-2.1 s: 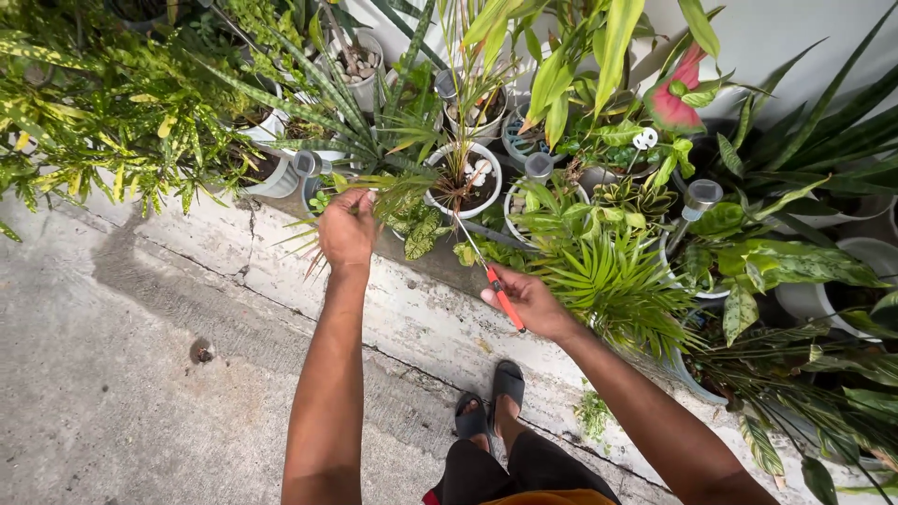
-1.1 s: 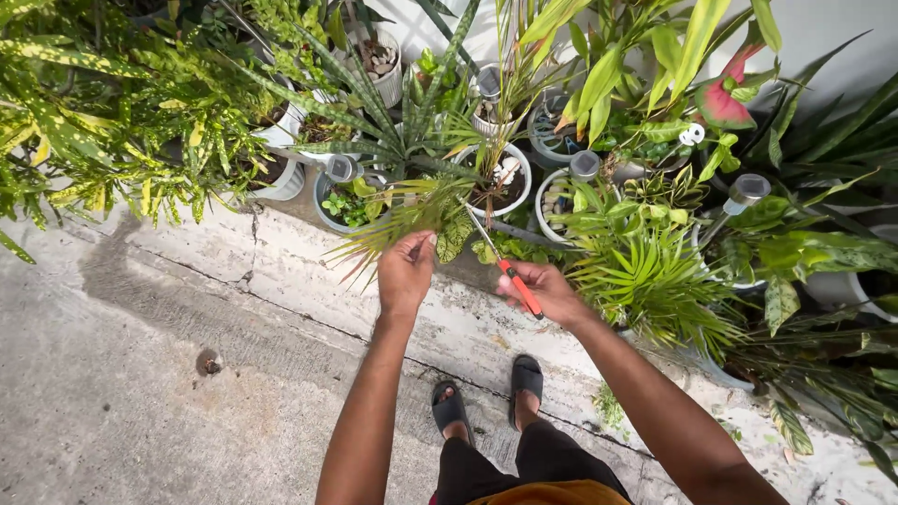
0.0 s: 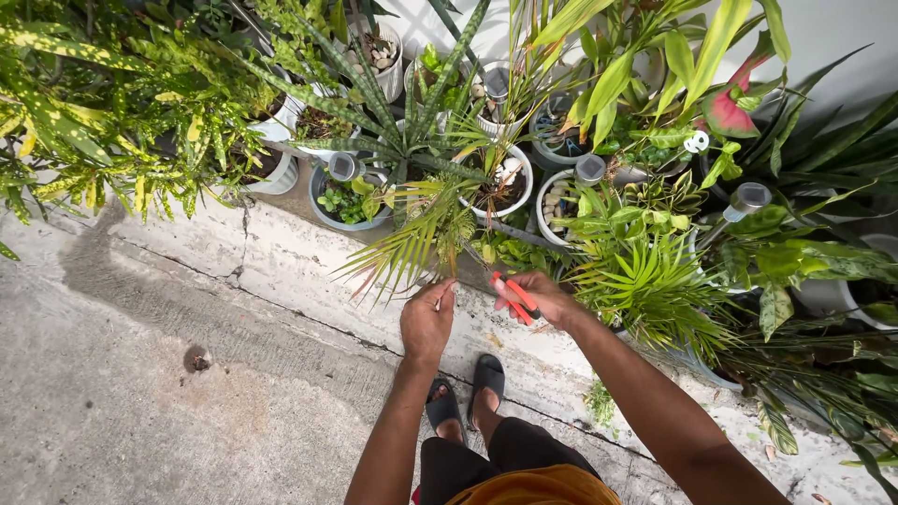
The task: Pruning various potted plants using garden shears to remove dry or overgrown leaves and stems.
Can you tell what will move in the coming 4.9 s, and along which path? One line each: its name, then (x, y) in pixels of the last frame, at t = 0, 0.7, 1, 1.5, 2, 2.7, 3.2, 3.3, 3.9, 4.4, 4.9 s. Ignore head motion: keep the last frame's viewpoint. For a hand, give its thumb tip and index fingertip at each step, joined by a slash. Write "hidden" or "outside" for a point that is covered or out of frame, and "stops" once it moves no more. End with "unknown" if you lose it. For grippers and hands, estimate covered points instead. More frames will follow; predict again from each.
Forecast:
orange-handled garden shears: (498, 282) (496, 279) (500, 282) (511, 284) (503, 285) (514, 288) (510, 290) (510, 291) (519, 304) (504, 301) (505, 308)
green palm frond with dry tips: (418, 234) (412, 226) (419, 230) (424, 234) (414, 236) (419, 217) (426, 237) (427, 238) (420, 250) (423, 256) (422, 257)
left hand: (451, 290)/(450, 277) (413, 276)/(410, 278) (446, 284)/(445, 284) (455, 304)/(455, 305) (413, 303)/(403, 295) (423, 271)/(442, 276) (439, 293)/(444, 288) (454, 301)/(454, 297) (457, 315)/(453, 307) (442, 316)/(440, 307) (438, 321)/(434, 310)
right hand: (498, 283)/(496, 296) (497, 284)/(498, 304) (502, 285)/(499, 300) (513, 287)/(507, 297) (503, 288)/(499, 298) (512, 300)/(505, 289) (510, 305)/(504, 292) (510, 306)/(505, 293) (519, 312)/(516, 319) (506, 299)/(506, 316) (502, 321)/(502, 314)

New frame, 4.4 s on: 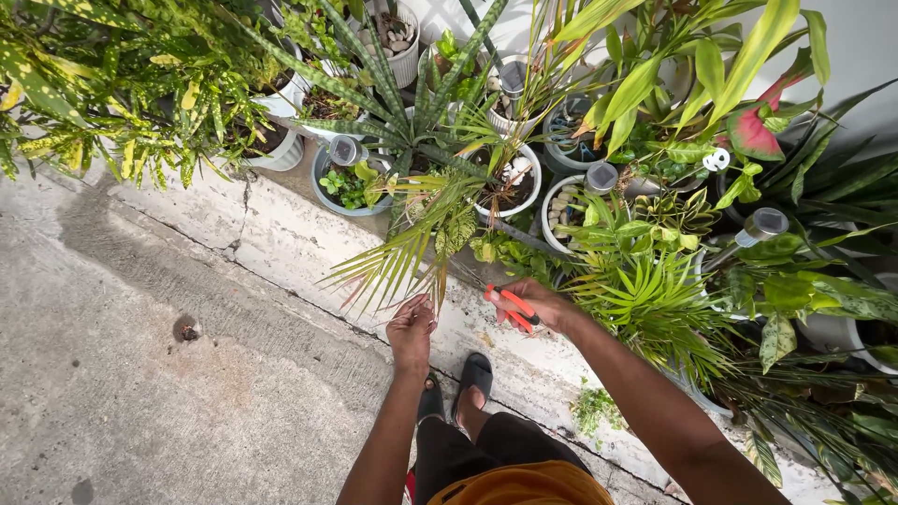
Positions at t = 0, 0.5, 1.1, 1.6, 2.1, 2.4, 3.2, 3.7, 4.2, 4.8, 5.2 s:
orange-handled garden shears: (491, 293) (492, 301) (492, 299) (491, 308) (487, 306) (483, 305) (478, 312) (475, 313) (484, 302) (498, 276) (501, 267)
green palm frond with dry tips: (414, 241) (412, 242) (414, 246) (412, 246) (409, 253) (404, 253) (403, 229) (403, 229) (403, 229) (403, 229) (429, 204)
thin dry palm leaf tips: hidden hidden hidden hidden (414, 310) (416, 308) (421, 314) (422, 311) (436, 298) hidden hidden
left hand: (429, 303)/(427, 294) (424, 308)/(422, 297) (428, 310)/(426, 300) (426, 312)/(423, 300) (427, 315)/(424, 303) (430, 320)/(427, 304) (432, 321)/(431, 307) (436, 310)/(434, 302) (445, 306)/(441, 296) (435, 237)/(436, 239) (446, 223)/(448, 226)
right hand: (493, 292)/(493, 309) (488, 314)/(489, 307) (488, 303)/(505, 324) (490, 314)/(486, 320) (481, 319)/(480, 317) (478, 312)/(478, 321) (471, 326)/(474, 328) (469, 322)/(470, 325) (483, 313)/(477, 315) (490, 280)/(492, 291) (493, 271)/(492, 280)

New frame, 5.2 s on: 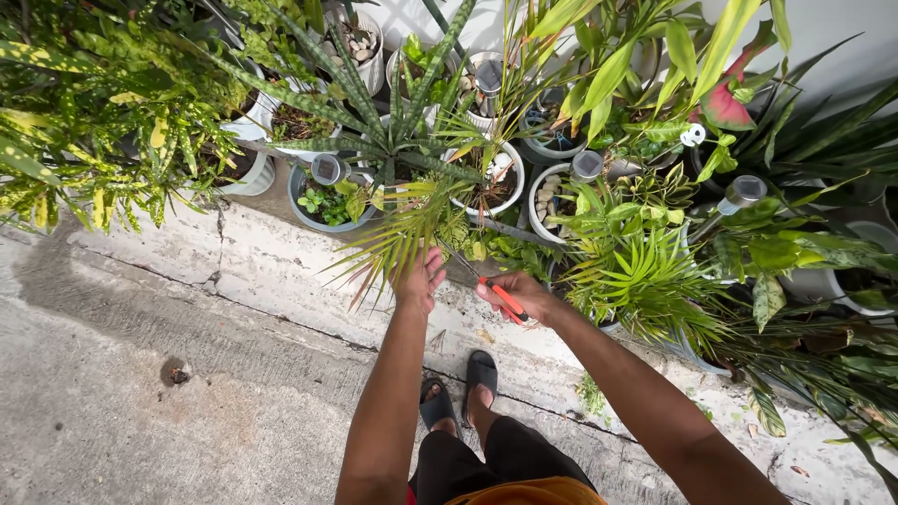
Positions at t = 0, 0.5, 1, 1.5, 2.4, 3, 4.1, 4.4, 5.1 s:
orange-handled garden shears: (484, 282) (468, 280) (472, 292) (475, 325) (426, 322) (427, 320) (476, 308) (488, 295) (477, 278)
green palm frond with dry tips: (404, 233) (406, 247) (393, 241) (393, 241) (386, 247) (391, 253) (389, 225) (394, 222) (400, 245)
left hand: (423, 243)/(426, 245) (423, 261)/(426, 259) (434, 290)/(413, 277) (317, 307)/(345, 296) (344, 299)/(351, 301) (356, 311)/(363, 312) (428, 283)/(421, 279) (415, 230)/(418, 233) (422, 261)/(421, 257)
right hand: (477, 287)/(476, 295) (462, 285)/(481, 302) (464, 304)/(467, 306) (471, 334)/(468, 330) (429, 313)/(427, 336) (422, 331)/(439, 345) (476, 324)/(468, 323) (488, 304)/(478, 304) (471, 286)/(480, 302)

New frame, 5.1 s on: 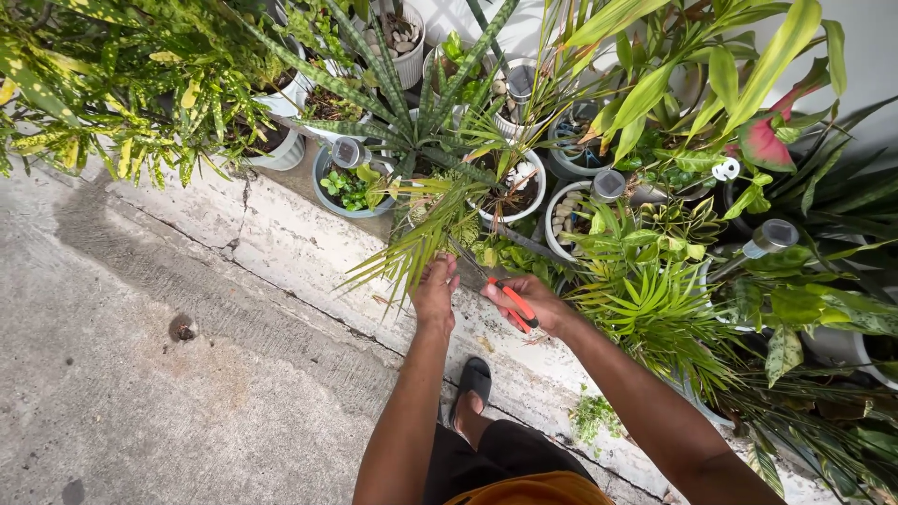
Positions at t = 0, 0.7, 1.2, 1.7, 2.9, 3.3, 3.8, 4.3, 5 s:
orange-handled garden shears: (494, 282) (491, 296) (484, 296) (483, 295) (529, 321) (560, 341) (607, 373) (659, 377) (673, 268)
green palm frond with dry tips: (421, 238) (413, 242) (416, 255) (414, 259) (416, 225) stops
left hand: (441, 257)/(440, 253) (451, 276)/(449, 274) (443, 282)/(449, 281) (441, 285)/(447, 284) (466, 307)/(467, 313) (489, 329)/(487, 321) (531, 339)/(531, 331) (590, 337)/(589, 330) (631, 291)/(633, 285)
right hand: (486, 289)/(493, 306) (487, 302)/(492, 320) (481, 299)/(478, 314) (475, 298)/(491, 319) (514, 333)/(522, 341) (544, 349)/(543, 345) (593, 382)/(593, 363) (646, 385)/(637, 379) (666, 276)/(667, 271)

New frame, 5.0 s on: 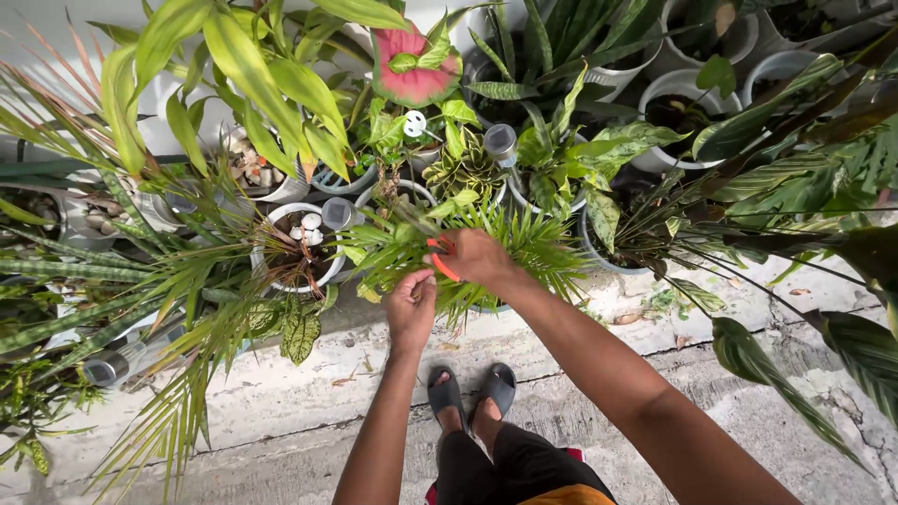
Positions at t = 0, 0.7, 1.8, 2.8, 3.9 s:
orange-handled garden shears: (434, 245) (477, 268) (501, 291) (453, 224) (447, 221)
withered brown leaf: hidden (397, 183) (397, 183) (393, 172) (375, 312)
left hand: (432, 281)/(433, 273) (427, 237)/(415, 226) (417, 237)/(415, 232) (378, 175)/(387, 165) (372, 332)/(375, 318)
right hand: (426, 262)/(438, 246) (470, 285)/(494, 275) (493, 312)/(519, 306) (453, 233)/(468, 212) (439, 240)/(459, 214)

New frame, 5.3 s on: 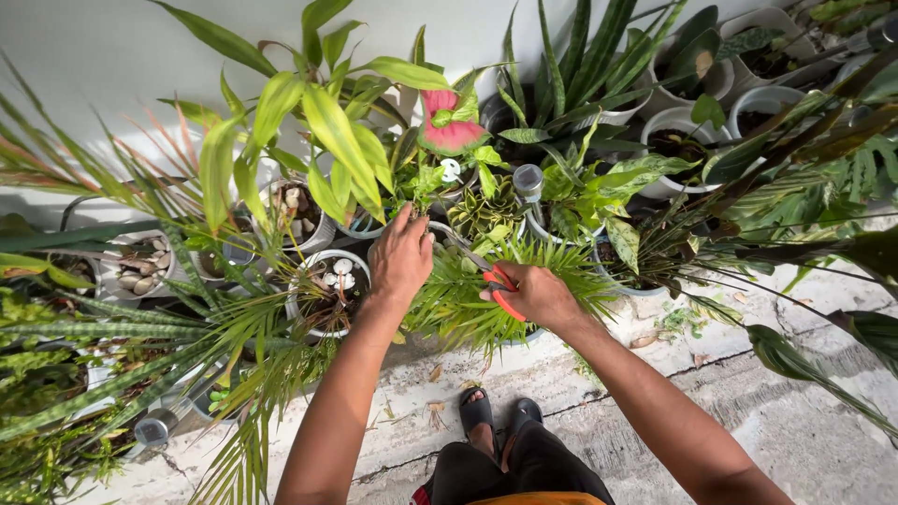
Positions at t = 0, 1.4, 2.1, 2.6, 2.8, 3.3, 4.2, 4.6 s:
orange-handled garden shears: (490, 275) (502, 299) (508, 255) (483, 153) (486, 152) (479, 163) (429, 228) (432, 238)
pink and green caladium leaf: (450, 123) (451, 112) (469, 130) (503, 103) (508, 102) (498, 111) (423, 112) (423, 112)
crumpled tan dry leaf: hidden hidden hidden (429, 142) (429, 142) (414, 145) (350, 187) (348, 196)
left hand: (427, 238)/(421, 219) (443, 134)/(432, 128) (501, 230)/(473, 180) (484, 207)/(437, 169) (414, 165)/(431, 179) (416, 167)/(419, 170) (358, 194)/(358, 198) (356, 204)/(354, 204)
right hand: (481, 298)/(497, 281) (494, 323)/(506, 294) (495, 277)/(509, 256) (475, 165)/(493, 155) (480, 169)/(494, 158) (471, 179)/(492, 172) (429, 252)/(442, 242) (431, 265)/(443, 247)

